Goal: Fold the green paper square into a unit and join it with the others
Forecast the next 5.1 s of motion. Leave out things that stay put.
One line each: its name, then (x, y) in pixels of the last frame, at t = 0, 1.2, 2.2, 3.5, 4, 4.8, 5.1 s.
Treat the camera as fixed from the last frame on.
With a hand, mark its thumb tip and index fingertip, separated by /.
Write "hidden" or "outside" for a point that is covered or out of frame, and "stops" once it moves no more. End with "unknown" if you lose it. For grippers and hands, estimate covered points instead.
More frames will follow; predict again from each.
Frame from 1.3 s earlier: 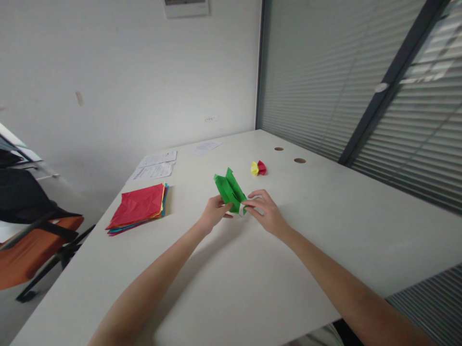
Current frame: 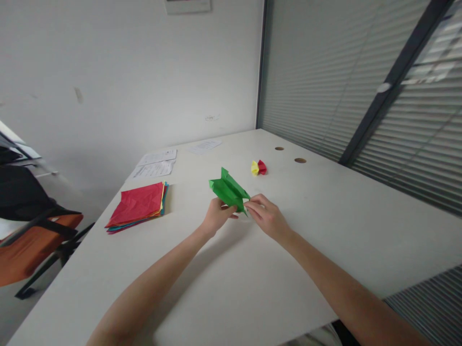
folded green paper: (230, 191) (230, 191) (237, 190) (242, 190) (241, 190) (241, 190) (240, 186)
left hand: (240, 208)/(239, 204) (231, 211)/(234, 209) (237, 208)/(236, 204) (237, 215)/(242, 207) (240, 211)/(239, 202) (239, 205)/(236, 200) (236, 204)/(233, 198)

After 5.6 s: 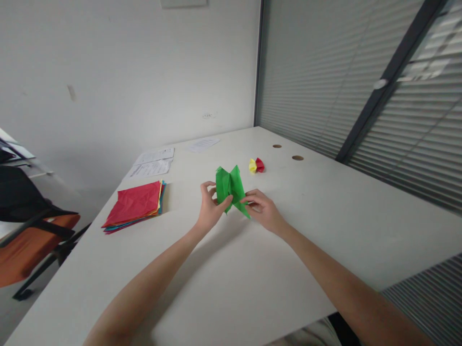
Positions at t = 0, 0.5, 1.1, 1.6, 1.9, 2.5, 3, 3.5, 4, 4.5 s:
folded green paper: (230, 188) (230, 190) (230, 192) (224, 190) (221, 188) (223, 188) (225, 189) (229, 186) (229, 183) (226, 183)
left hand: (232, 197)/(218, 188) (235, 200)/(227, 192) (238, 204)/(228, 192) (235, 200)/(219, 187) stops

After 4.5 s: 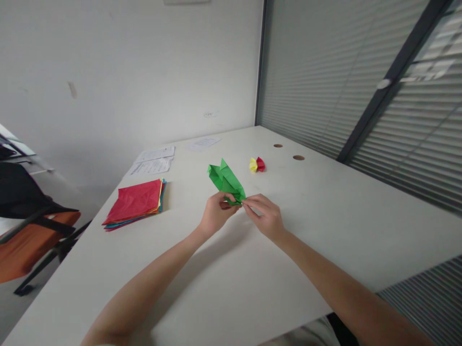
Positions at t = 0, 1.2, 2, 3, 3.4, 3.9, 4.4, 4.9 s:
folded green paper: (227, 182) (231, 179) (228, 179) (226, 189) (221, 194) (222, 198) (230, 200) (254, 191)

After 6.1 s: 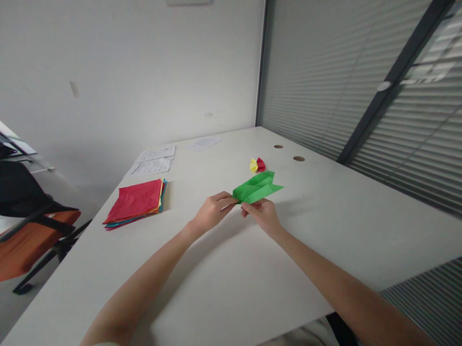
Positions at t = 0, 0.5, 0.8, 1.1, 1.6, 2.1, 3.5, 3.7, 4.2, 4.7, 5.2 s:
folded green paper: (256, 187) (256, 187) (248, 183) (250, 181) (247, 183) (246, 190) (240, 194) (241, 193) (248, 188) (244, 191) (242, 192)
left hand: (235, 205)/(240, 203) (236, 208)/(240, 207) (234, 204)/(239, 202) (237, 207)/(243, 204) (240, 206)/(237, 204) (237, 208)/(233, 205) (233, 210)/(234, 208) (234, 210)/(235, 208) (236, 201)/(237, 207) (238, 210)/(236, 211) (241, 212)/(236, 212)
right hand: (242, 204)/(244, 206) (243, 204)/(244, 206) (246, 204)/(251, 196) (244, 208)/(240, 207) (242, 210)/(238, 211) (241, 211)/(237, 211) (238, 213)/(235, 212) (239, 212)/(236, 212) (242, 206)/(240, 206) (240, 209)/(238, 210) (239, 211)/(237, 211)

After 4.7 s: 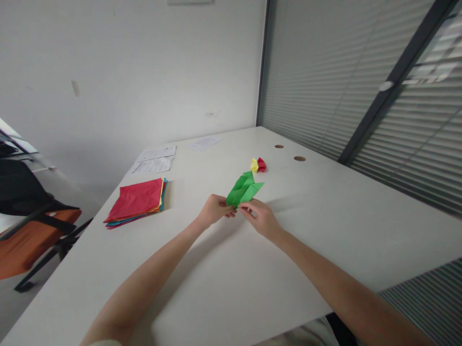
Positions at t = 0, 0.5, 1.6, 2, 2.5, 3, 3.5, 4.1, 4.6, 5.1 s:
folded green paper: (244, 190) (242, 192) (239, 195) (230, 208) (229, 216) (232, 226) (227, 223) (231, 223) (240, 218) (239, 219)
left hand: (239, 210)/(237, 210) (241, 211)/(236, 211) (236, 197)/(237, 197) (235, 198)/(234, 199) (238, 203)/(237, 206) (243, 208)/(241, 210) (242, 204)/(239, 209) (242, 209)/(241, 205) (237, 202)/(236, 198) (239, 202)/(237, 198)
right hand: (240, 209)/(238, 210) (239, 210)/(238, 211) (239, 213)/(238, 214) (235, 221)/(233, 214) (244, 205)/(241, 202) (242, 203)/(243, 204) (242, 208)/(238, 204) (244, 203)/(243, 202) (249, 200)/(246, 199) (249, 200)/(245, 199)

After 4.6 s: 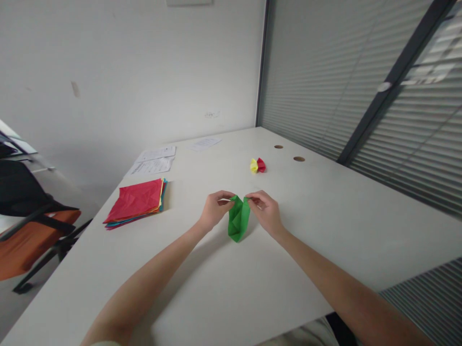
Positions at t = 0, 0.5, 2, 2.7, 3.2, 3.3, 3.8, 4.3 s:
left hand: (237, 202)/(236, 199) (238, 202)/(237, 199) (244, 208)/(240, 203) (237, 198)/(236, 196) (240, 200)/(241, 200) (241, 202)/(242, 201) (241, 205)/(243, 203) (240, 211)/(247, 204)

